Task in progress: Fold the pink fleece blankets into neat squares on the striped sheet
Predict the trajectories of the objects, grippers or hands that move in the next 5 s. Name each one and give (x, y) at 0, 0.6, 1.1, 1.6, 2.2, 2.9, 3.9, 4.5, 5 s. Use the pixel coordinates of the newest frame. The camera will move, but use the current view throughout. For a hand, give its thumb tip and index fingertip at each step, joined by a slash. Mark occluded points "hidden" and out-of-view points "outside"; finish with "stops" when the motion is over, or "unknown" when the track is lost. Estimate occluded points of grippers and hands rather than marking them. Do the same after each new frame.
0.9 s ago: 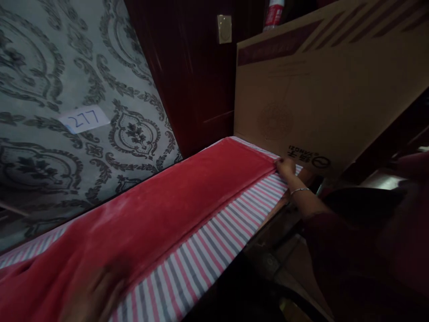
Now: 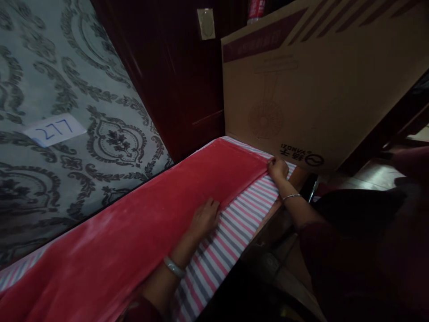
pink fleece blanket: (131, 246) (127, 241) (126, 239) (125, 235) (176, 210) (211, 189) (194, 203) (152, 229) (148, 239)
left hand: (217, 211)/(219, 207) (215, 210)/(217, 200) (210, 218)/(217, 209) (202, 215)/(201, 198) (198, 158)/(197, 153) (217, 137)/(216, 138) (207, 147)/(204, 152) (149, 189)/(144, 188) (107, 214)/(110, 217)
right hand: (270, 163)/(267, 162) (267, 165)/(265, 162) (267, 165)/(266, 161) (267, 165)/(266, 161) (265, 163)/(267, 165) (267, 158)/(268, 159) (277, 161)/(278, 159) (279, 163)/(282, 159) (253, 161)/(259, 153)

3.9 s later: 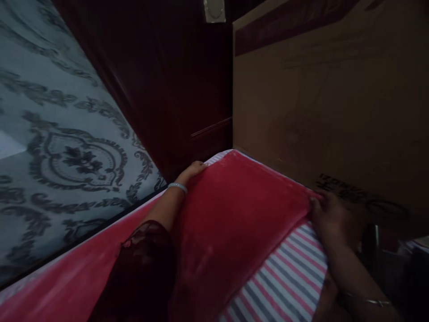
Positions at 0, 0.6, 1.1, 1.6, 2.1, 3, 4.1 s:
pink fleece blanket: (188, 250) (118, 305) (111, 321) outside outside (128, 307) (128, 315)
left hand: (210, 165)/(206, 171) (127, 225)/(123, 221) (60, 268)/(67, 270) outside outside (16, 317)/(16, 321) outside
right hand: (312, 197)/(311, 191) (316, 201)/(320, 193) (276, 196)/(285, 183) outside outside outside outside

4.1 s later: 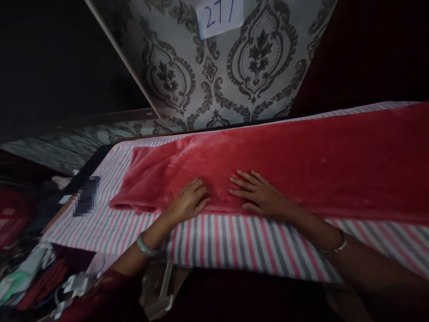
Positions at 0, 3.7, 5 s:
pink fleece blanket: (275, 165) (263, 168) (279, 186)
left hand: (210, 199)/(209, 199) (165, 150)/(173, 140) (194, 228)/(200, 219)
right hand: (240, 207)/(227, 193) (279, 184)/(275, 167) (207, 210)/(192, 202)

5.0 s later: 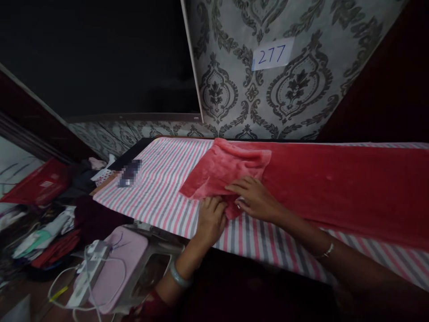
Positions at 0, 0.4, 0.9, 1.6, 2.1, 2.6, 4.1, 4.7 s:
pink fleece blanket: (308, 186) (305, 184) (306, 187) (315, 183) (318, 177) (318, 173) (211, 175) (224, 174)
left hand: (222, 211)/(229, 205) (221, 214)/(226, 206) (220, 217)/(227, 212) (221, 217)/(227, 209) (219, 218)/(229, 209) (207, 208)/(217, 199) (136, 177)/(131, 170) (135, 179)/(130, 172)
right hand: (236, 199)/(225, 189) (243, 198)/(231, 196) (246, 182)/(234, 178) (237, 206)/(228, 202) (262, 157)/(257, 150) (269, 139)/(265, 137) (173, 155)/(173, 157) (186, 190)/(180, 187)

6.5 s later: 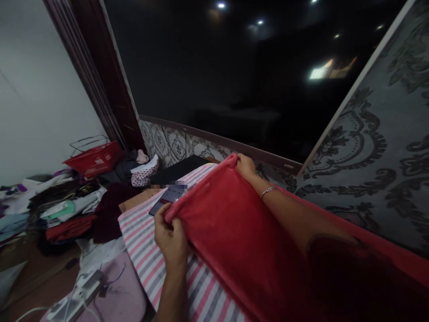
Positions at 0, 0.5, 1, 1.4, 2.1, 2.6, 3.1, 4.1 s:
pink fleece blanket: (278, 264) (276, 263) (286, 274) (321, 266) outside outside outside outside
left hand: (176, 218)/(171, 205) (179, 216)/(174, 202) (180, 215)/(177, 203) (179, 217)/(177, 204) (176, 215)/(177, 204) (176, 219)/(178, 210) (174, 220)/(176, 209) (222, 216)/(219, 197)
right hand: (236, 161)/(233, 160) (233, 168)/(231, 175) (235, 176)/(234, 170) (235, 251)/(223, 226) outside outside outside outside

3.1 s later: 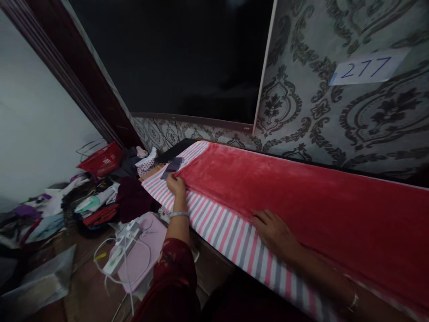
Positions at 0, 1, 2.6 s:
pink fleece blanket: (318, 210) (345, 212) (345, 212)
left hand: (176, 179)/(176, 173) (205, 167)/(201, 158) unknown
right hand: (261, 224)/(249, 220) (276, 211)/(269, 194) (390, 211)/(391, 194)

